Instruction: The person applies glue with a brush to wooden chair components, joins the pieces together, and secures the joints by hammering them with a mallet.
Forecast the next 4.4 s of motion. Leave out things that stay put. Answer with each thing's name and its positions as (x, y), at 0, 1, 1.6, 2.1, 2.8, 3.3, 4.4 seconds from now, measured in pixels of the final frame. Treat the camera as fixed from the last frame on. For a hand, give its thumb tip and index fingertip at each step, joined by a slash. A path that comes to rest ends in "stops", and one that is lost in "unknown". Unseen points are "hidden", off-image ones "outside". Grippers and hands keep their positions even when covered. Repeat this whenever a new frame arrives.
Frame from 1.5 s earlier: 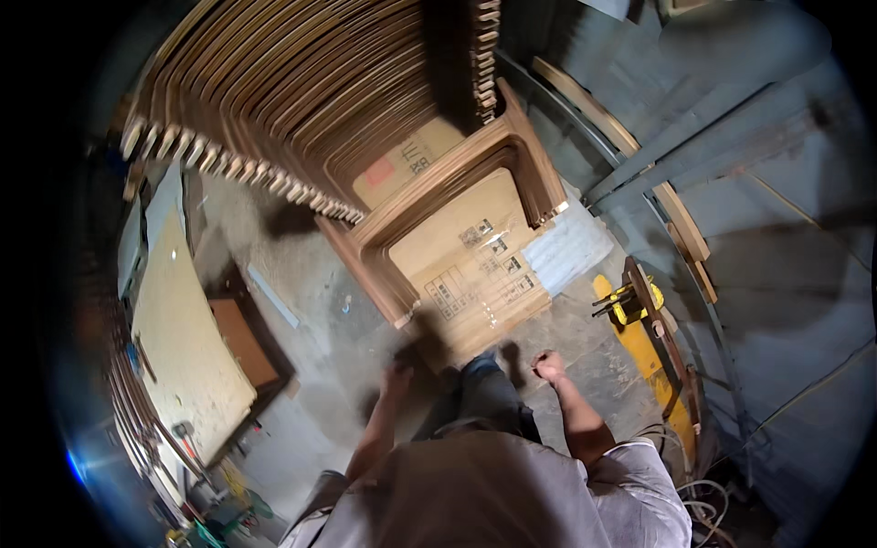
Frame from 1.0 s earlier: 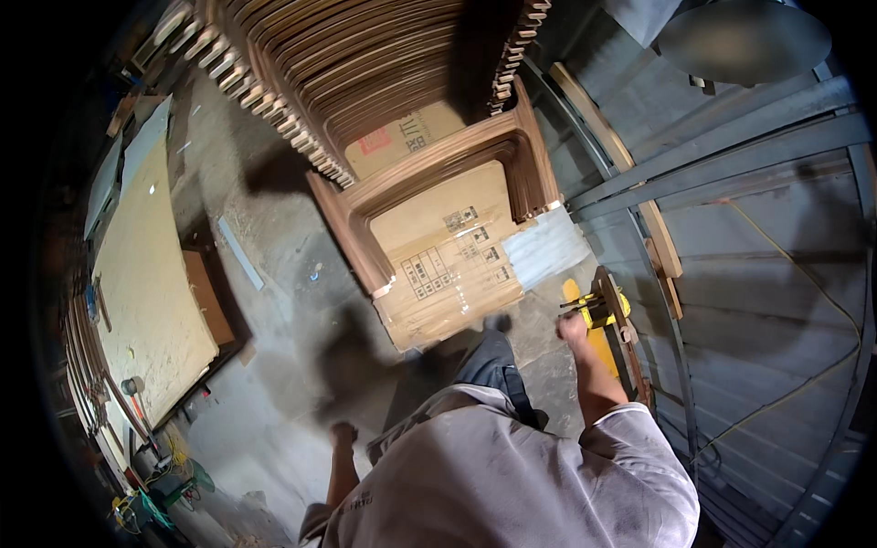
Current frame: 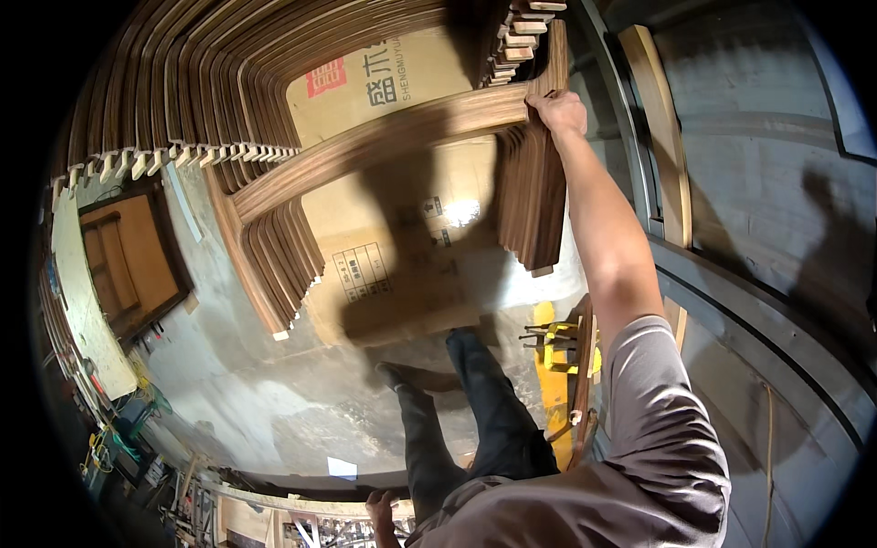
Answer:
H-shaped wooden chair frame: (384, 140) (356, 148) (326, 228) stops
left hand: (390, 492)/(387, 488) (393, 477)/(392, 473) (390, 486)/(394, 483) (361, 482)/(359, 478) (290, 463)/(295, 458) (237, 475)/(237, 473) (180, 470)/(182, 469)
right hand: (530, 100)/(552, 102) (519, 155)/(533, 150) (519, 393)/(525, 390) (329, 385)/(333, 381) (170, 411)/(172, 409) (138, 422)/(135, 417) (100, 374)/(97, 369)

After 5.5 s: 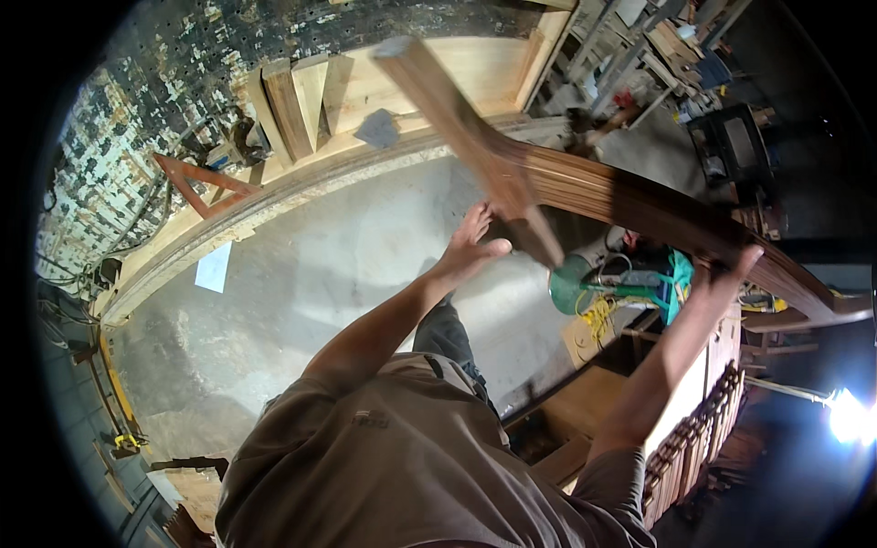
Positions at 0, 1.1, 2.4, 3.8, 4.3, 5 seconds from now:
H-shaped wooden chair frame: (644, 208) (455, 116) (412, 76) (398, 78) stops
left hand: (504, 244)/(492, 199) (341, 172)/(342, 167) (359, 90)/(340, 95) (420, 335)/(418, 338) (306, 368)/(303, 368) (247, 407)/(251, 404)
right hand: (754, 245)/(739, 224) (499, 115)/(495, 115) (454, 77)/(449, 84) (399, 147)/(402, 148) (321, 207)/(326, 206) (153, 288)/(155, 286)

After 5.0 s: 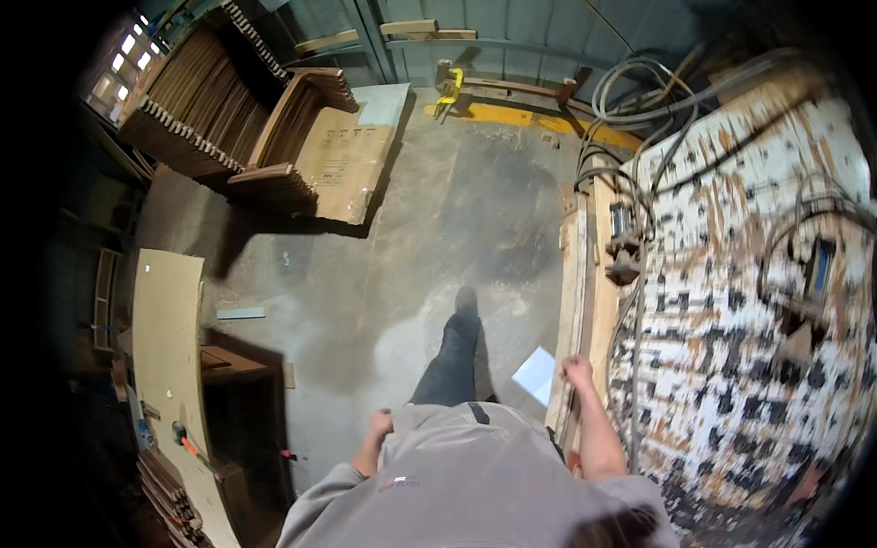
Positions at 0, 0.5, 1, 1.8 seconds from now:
left hand: (395, 412)/(396, 410) (482, 102)/(484, 91) (748, 7)/outside unknown
right hand: (564, 365)/(565, 366) (562, 346)/(560, 354) (574, 267)/(572, 270) (499, 188)/(496, 191)

